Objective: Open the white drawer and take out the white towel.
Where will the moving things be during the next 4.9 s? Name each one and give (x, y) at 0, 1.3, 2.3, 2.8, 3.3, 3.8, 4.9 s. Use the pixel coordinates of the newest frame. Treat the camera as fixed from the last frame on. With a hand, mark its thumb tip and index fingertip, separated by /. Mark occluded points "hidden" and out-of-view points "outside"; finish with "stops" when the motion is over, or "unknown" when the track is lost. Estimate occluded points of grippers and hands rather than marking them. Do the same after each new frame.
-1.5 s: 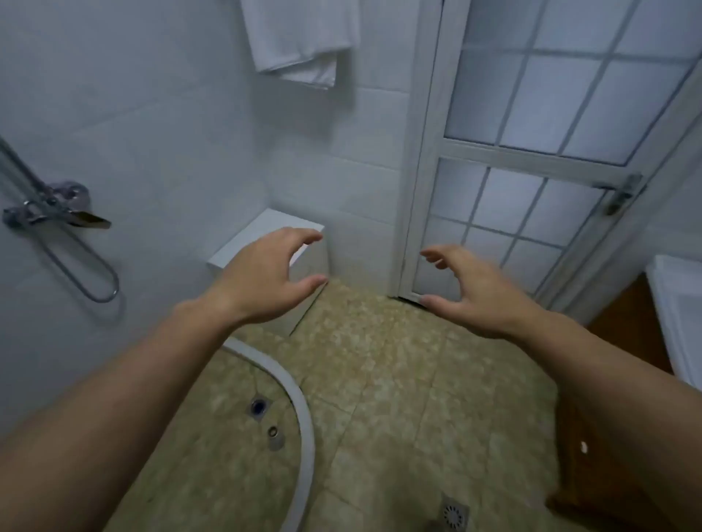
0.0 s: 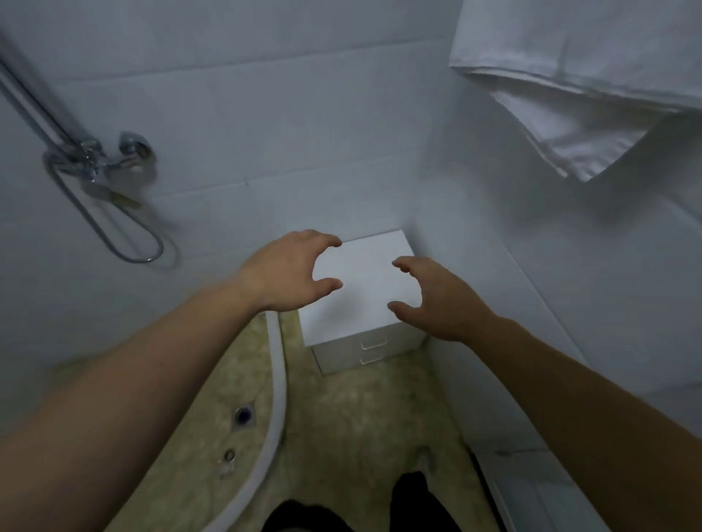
white drawer with handle: (371, 340) (371, 340) (374, 343) (389, 382) stops
small white towel: hidden hidden hidden (378, 344) (378, 344) (384, 359) (379, 293)
left hand: (342, 279)/(339, 237) (348, 319)/(340, 305) (361, 321)/(355, 303) (361, 321)/(356, 303) (369, 351)/(368, 335) (380, 374)/(371, 347) (364, 296)/(368, 282)
right hand: (389, 304)/(395, 259) (359, 362)/(361, 343) (360, 362)/(370, 347) (370, 402)/(381, 384) (392, 386)/(396, 368) (388, 379)/(387, 343) (385, 295)/(381, 279)

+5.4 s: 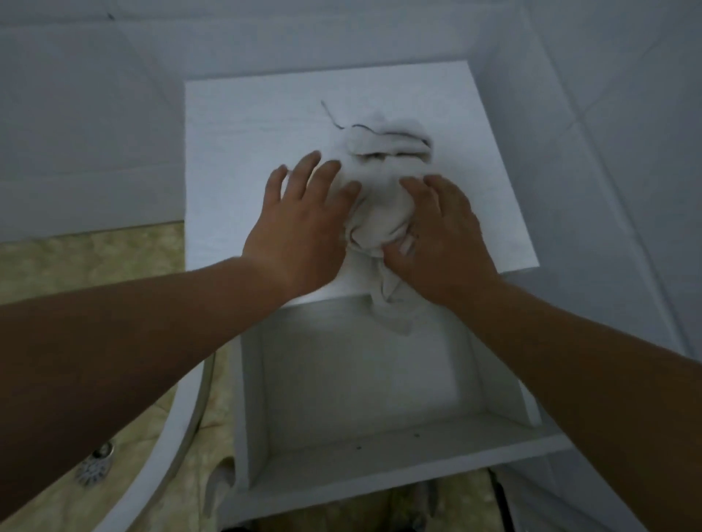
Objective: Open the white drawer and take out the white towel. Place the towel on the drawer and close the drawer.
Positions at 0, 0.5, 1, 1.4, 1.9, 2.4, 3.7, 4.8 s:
small white towel: (378, 203) (379, 200) (391, 198) (401, 194) (390, 192) (392, 174) (400, 147) (391, 177)
left hand: (341, 238)/(350, 181) (367, 255)/(358, 185) (390, 235)/(385, 150) (395, 234)/(397, 164) (389, 274)/(387, 194) (374, 235)/(372, 135) (399, 210)/(393, 104) (355, 253)/(339, 181)
right hand: (384, 243)/(409, 182) (394, 266)/(399, 233) (429, 160)/(425, 153) (397, 251)/(421, 188) (394, 280)/(408, 212) (431, 160)/(413, 133) (439, 122)/(462, 68) (383, 456)/(385, 353)

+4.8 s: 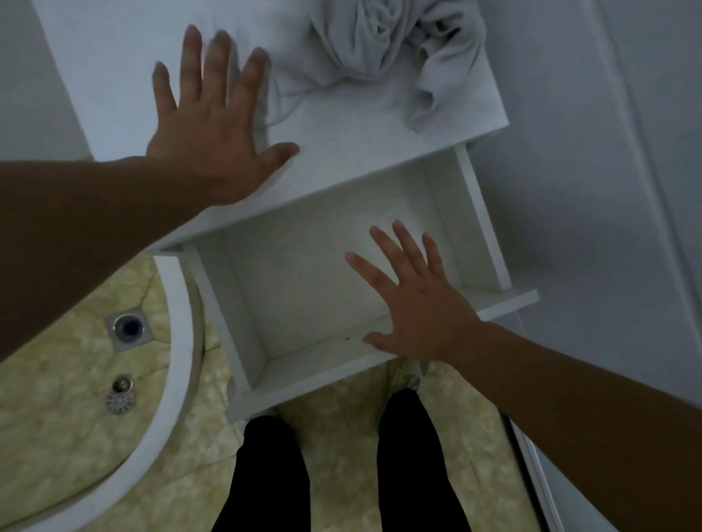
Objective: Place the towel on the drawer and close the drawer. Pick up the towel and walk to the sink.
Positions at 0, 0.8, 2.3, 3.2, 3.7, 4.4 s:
white drawer with handle: (367, 329) (375, 340) (337, 265) (308, 214) (326, 206) (326, 206)
small white towel: (356, 38) (356, 38) (356, 38) (356, 38) (356, 38) (315, 17)
left hand: (295, 142)/(254, 46) (304, 257)/(272, 181) (232, 206)/(213, 156) (234, 204)/(211, 151) (227, 40)/outside (299, 22)/outside
right hand: (365, 341)/(351, 249) (355, 377)/(340, 305) (325, 287)/(319, 196) (299, 210)/(295, 141) (297, 45)/outside (303, 24)/outside

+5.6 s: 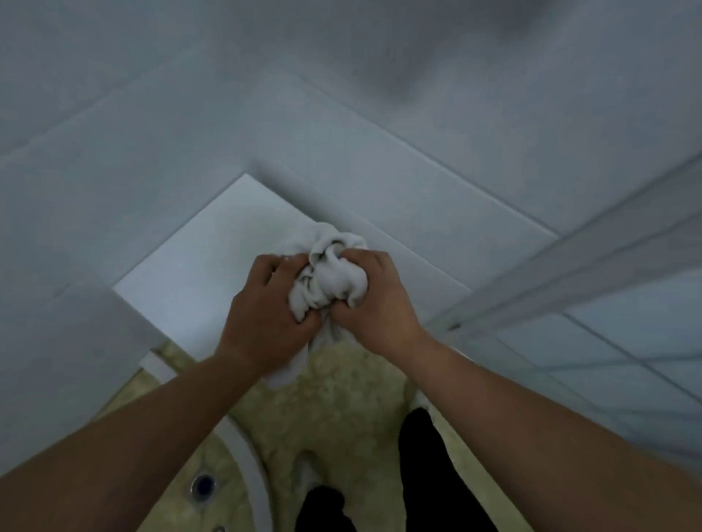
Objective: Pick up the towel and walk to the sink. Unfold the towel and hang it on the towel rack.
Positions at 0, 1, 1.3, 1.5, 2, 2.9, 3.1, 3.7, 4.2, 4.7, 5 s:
small white towel: (324, 280) outside outside outside outside outside outside outside outside outside outside
left hand: (319, 309)/(307, 259) outside outside outside unknown
right hand: (334, 306)/(337, 262) outside outside outside unknown

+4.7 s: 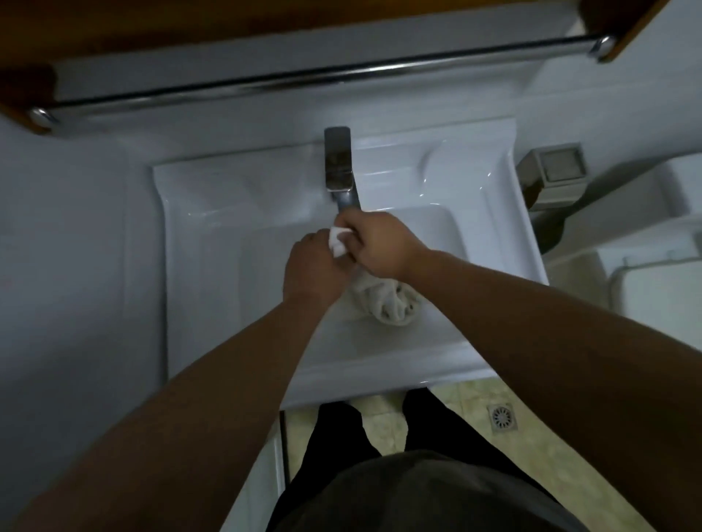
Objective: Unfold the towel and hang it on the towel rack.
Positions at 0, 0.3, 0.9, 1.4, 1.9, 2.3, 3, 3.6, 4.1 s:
small white towel: (362, 274) (371, 235) (396, 180) (385, 167) (369, 138) (398, 122) (378, 157) (381, 178) (386, 222)
left hand: (351, 247)/(337, 252) (345, 178)/(333, 195) (363, 50)/(344, 15) outside (337, 82)/outside (399, 33)/outside outside/(300, 5) (336, 78)/(312, 38) (374, 66)/(337, 85)
right hand: (343, 234)/(341, 230) (343, 148)/(338, 155) (320, 7)/(335, 32) (365, 92)/outside outside outside (377, 53)/(395, 71) (386, 61)/(384, 77) (360, 74)/(345, 85)

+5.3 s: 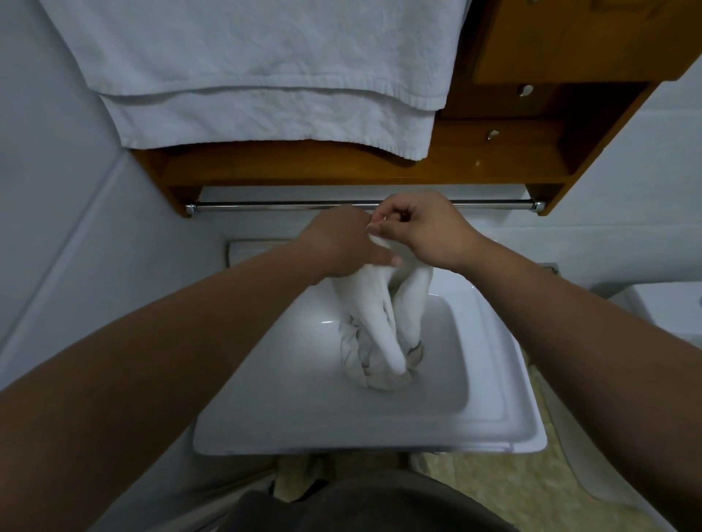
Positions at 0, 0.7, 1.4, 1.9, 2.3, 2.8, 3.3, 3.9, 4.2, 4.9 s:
small white towel: (382, 296) (366, 275) (350, 274) (368, 304) (362, 297) (365, 282) (376, 297) (356, 287) (352, 293) (359, 282)
left hand: (401, 258)/(381, 238) (332, 209)/(304, 219) (282, 219)/(248, 228) (358, 185)/(337, 200) (347, 170)/(356, 206) (349, 208)/(361, 205) (374, 223)/(377, 216) (346, 203)/(357, 215) (356, 218)/(367, 222) (360, 227)/(371, 232)
right hand: (372, 226)/(372, 228) (401, 267)/(405, 268) (414, 252)/(416, 255) (376, 223)/(372, 224) (381, 251)/(361, 229) (366, 216)/(359, 221) (374, 206)/(362, 204) (349, 220)/(343, 217) (363, 208)/(362, 205) (360, 202)/(354, 207)

